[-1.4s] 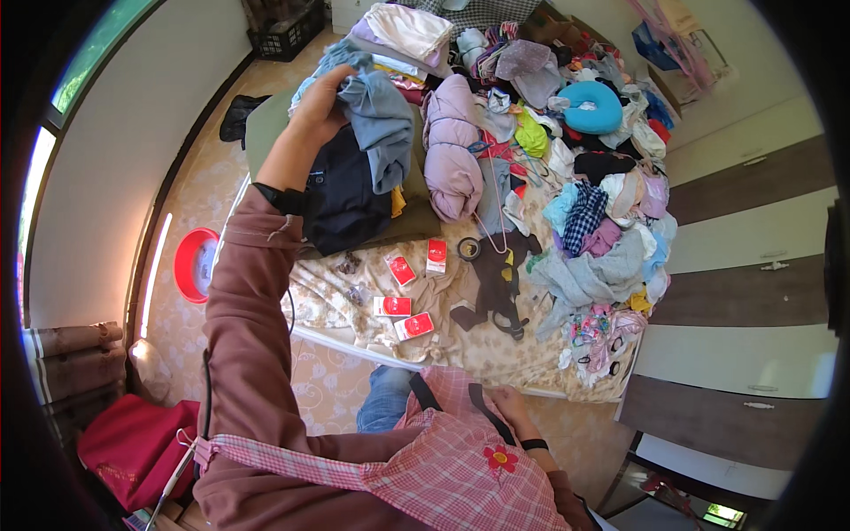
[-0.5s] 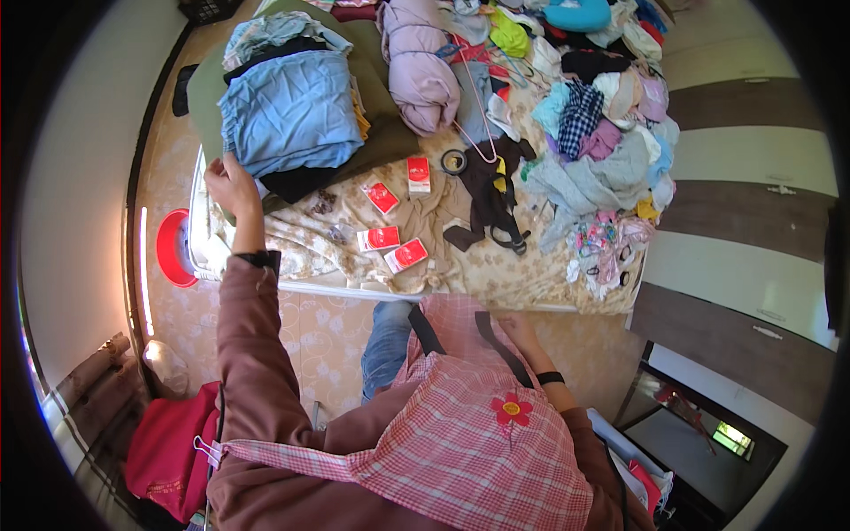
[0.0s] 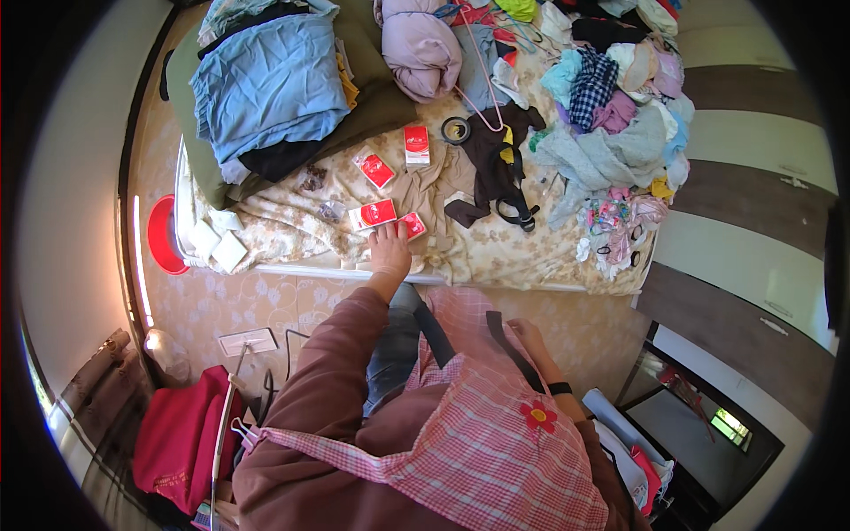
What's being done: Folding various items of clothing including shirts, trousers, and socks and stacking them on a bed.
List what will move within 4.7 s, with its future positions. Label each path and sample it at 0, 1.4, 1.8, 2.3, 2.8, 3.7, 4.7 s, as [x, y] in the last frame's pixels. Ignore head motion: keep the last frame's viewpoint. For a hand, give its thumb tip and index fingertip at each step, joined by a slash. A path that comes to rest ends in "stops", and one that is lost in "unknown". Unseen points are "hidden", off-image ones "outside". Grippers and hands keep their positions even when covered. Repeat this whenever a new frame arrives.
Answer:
red and white box: [409, 227] [266, 208] [269, 213] [266, 203] stops
red and white box: [373, 214] [238, 220] stops
red and white box: [375, 169] [375, 169] [375, 169] [375, 169] [363, 158] [322, 192] [322, 192]
red and white box: [416, 146] [416, 146] [416, 146] [416, 146] [416, 146] [373, 148] [350, 180]
black belt: [514, 210] [514, 210] [514, 210] [514, 210] [514, 210] [514, 210] [486, 218]
small clear plastic packet: [329, 212] [329, 212] [308, 227] [286, 199] [300, 181] stops
left hand: [406, 248]/[399, 222] [275, 217]/[250, 205] [320, 223]/[304, 232] [284, 195]/[270, 198] [371, 169]/[340, 169] [383, 167]/[362, 140] [489, 257]/[466, 235]
right hand: [506, 327]/[507, 323] [508, 320]/[506, 317] [507, 323]/[504, 320] [506, 331]/[505, 325] [501, 342]/[501, 338] [493, 345]/[495, 344] [499, 246]/[501, 232]

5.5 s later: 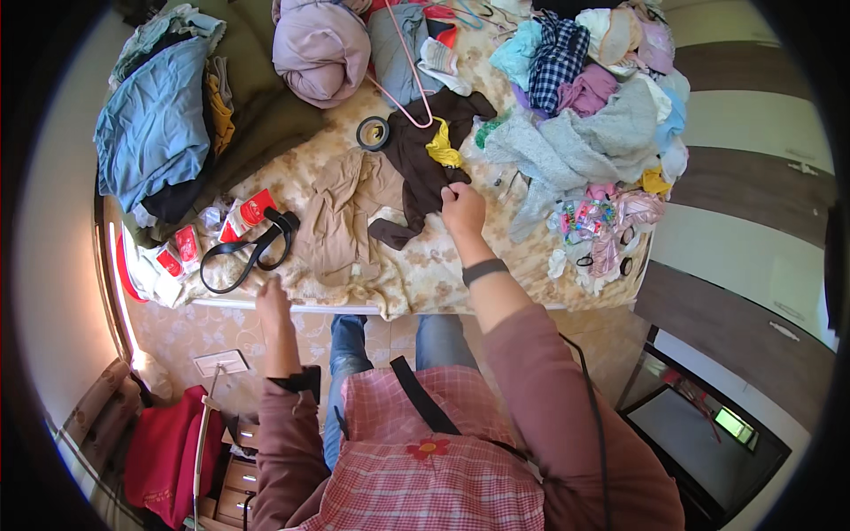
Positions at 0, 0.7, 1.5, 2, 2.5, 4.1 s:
dark brown leggings: [425, 162] [617, 276] [824, 206] hidden hidden hidden
left hand: [272, 274]/[276, 273] [486, 197]/[492, 181] unknown
right hand: [440, 195]/[453, 184] [716, 255]/[709, 252] unknown

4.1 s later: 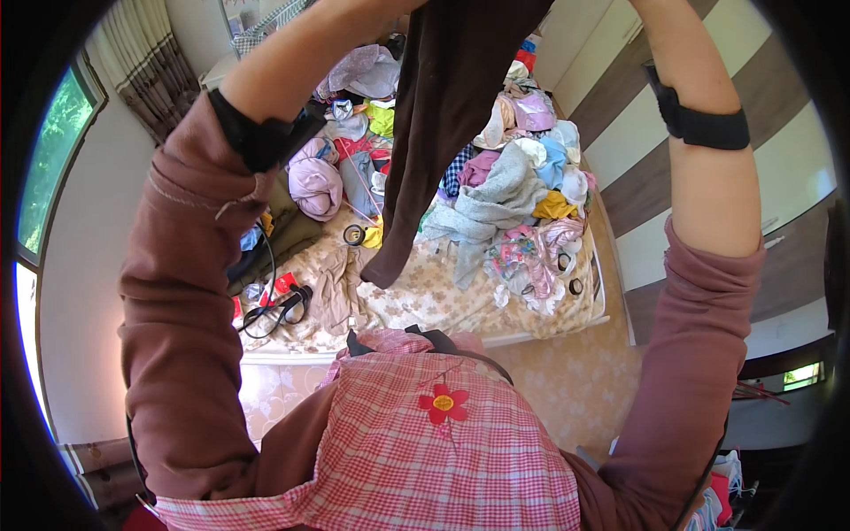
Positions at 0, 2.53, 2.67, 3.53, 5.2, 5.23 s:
dark brown leggings: [445, 93] [633, 176] [623, 179] [527, 257] [432, 306] [427, 306]
left hand: outside [440, 286]/[449, 290] [432, 286]/[438, 289] [347, 286]/[344, 291] [384, 314]/[368, 313] [386, 314]/[372, 314]

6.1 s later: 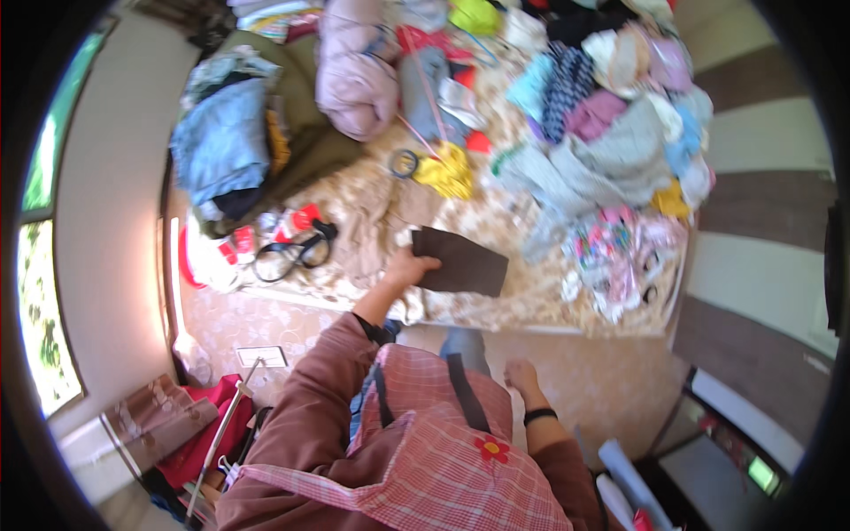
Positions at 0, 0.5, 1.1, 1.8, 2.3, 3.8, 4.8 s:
dark brown leggings: [460, 262] [234, 134] [199, 146] stops
beige leggings: [376, 223] [376, 223] [376, 223] [376, 223] [381, 223] [462, 196] [697, 107]
left hand: [437, 261]/[426, 251] [178, 157]/[188, 138] [182, 183]/[175, 192] [372, 260]/[345, 232] [367, 226]/[355, 216] [331, 98]/[365, 100] unknown
right hand: [507, 366]/[504, 374] [512, 333]/[512, 328] [496, 356]/[498, 353] [483, 388]/[486, 382] [479, 388]/[485, 385] [644, 283]/[632, 254] [759, 203]/[745, 190]

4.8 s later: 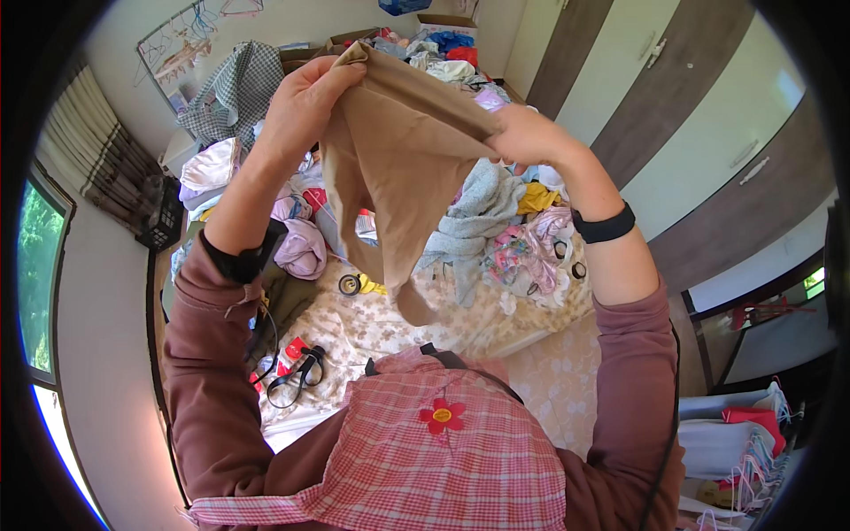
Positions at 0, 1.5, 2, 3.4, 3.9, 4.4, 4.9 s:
beige leggings: [405, 153] [429, 145] [407, 134] [462, 143] [512, 166] [432, 303] [441, 318]
left hand: [351, 61]/[362, 65] [337, 108]/[323, 107] [327, 40]/[329, 52] [441, 256]/[444, 241] [389, 316]/[392, 309] [314, 360]/[314, 354] [358, 340]/[347, 338]
right hand: [491, 146]/[491, 148] [553, 102]/[514, 94] [490, 65]/[470, 79] outside outside [562, 227]/[563, 227] [520, 303]/[523, 302]

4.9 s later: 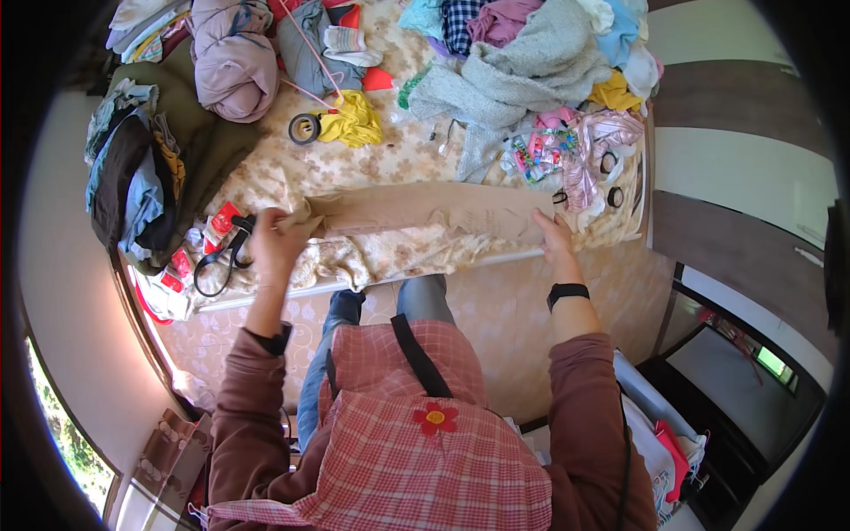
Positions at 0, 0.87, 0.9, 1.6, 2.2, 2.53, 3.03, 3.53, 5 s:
beige leggings: [425, 210] [393, 208] [390, 208] [394, 205] [221, 200] [90, 150] [134, 171] [104, 182] [104, 182]
left hand: [300, 223]/[285, 218] [348, 214]/[331, 213] [349, 214]/[334, 214] [365, 206]/[363, 210] [195, 226]/[200, 212] [58, 207]/[69, 184] [114, 225]/[114, 224] unknown
right hand: [535, 210]/[537, 205] [438, 216]/[450, 203] [411, 221]/[427, 205] [724, 514]/outside unknown

